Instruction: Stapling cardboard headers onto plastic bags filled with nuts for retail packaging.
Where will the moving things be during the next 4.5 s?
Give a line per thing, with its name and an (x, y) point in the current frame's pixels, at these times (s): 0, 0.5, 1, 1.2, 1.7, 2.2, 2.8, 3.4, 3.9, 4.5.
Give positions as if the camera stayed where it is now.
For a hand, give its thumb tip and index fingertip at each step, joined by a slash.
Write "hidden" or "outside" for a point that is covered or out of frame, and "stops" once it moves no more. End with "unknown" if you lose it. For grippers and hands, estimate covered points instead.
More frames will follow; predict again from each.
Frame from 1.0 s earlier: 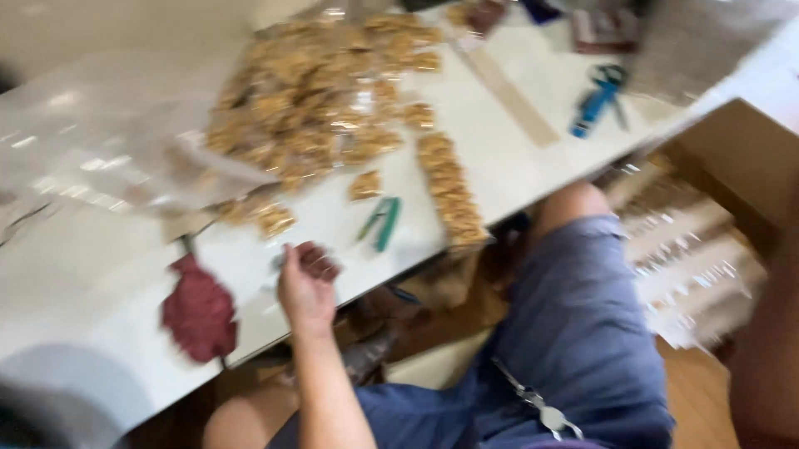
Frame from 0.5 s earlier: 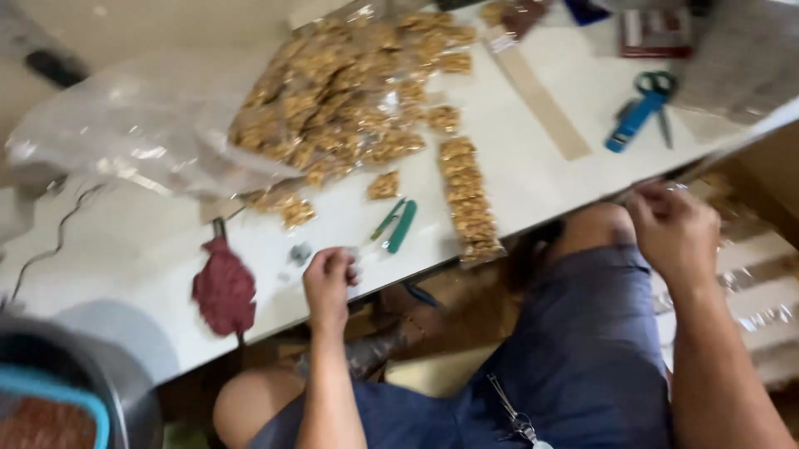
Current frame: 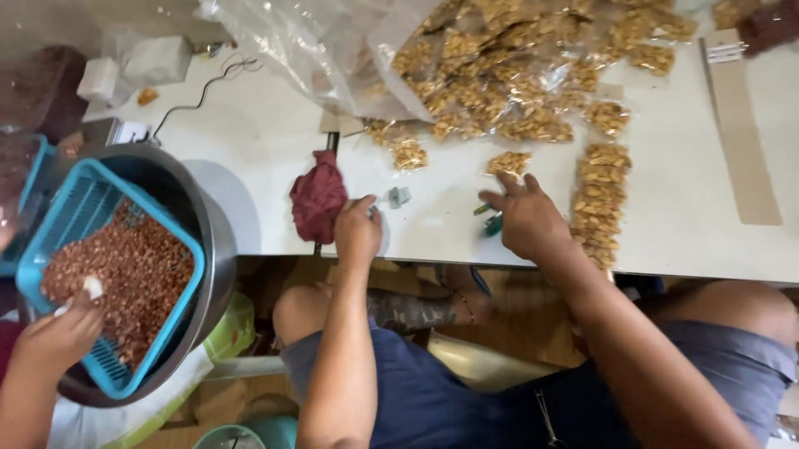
small green stapler: (492, 221) (475, 251) (523, 247) (549, 254) (546, 264) (560, 259) (504, 267) (602, 146) (580, 118) (572, 103)
strip of metal staples: (372, 210) (460, 211) (494, 235) (537, 257) (553, 286) hidden hidden hidden hidden hidden
small clear packet of nuts: (607, 118) (607, 118) (607, 118) (607, 118) (607, 118) (607, 118) (607, 118) (607, 118) (612, 104) (608, 139)
left hand: (379, 216)/(376, 204) (458, 222)/(459, 200) (497, 244)/(499, 228) (535, 274)/(545, 253) (561, 290)/(559, 278) (577, 304)/(577, 299) (497, 226)/(528, 245) (600, 159)/(622, 116) (615, 121)/(613, 88) (621, 104)/(598, 92)
right hand: (515, 220)/(488, 198) (479, 246)/(477, 248) (551, 217)/(531, 229) (581, 209)/(556, 212) (570, 212)/(545, 211) (590, 209)/(564, 202) (533, 254)/(506, 243) (616, 144)/(630, 140) (656, 108)/(638, 126) (631, 116)/(632, 119)

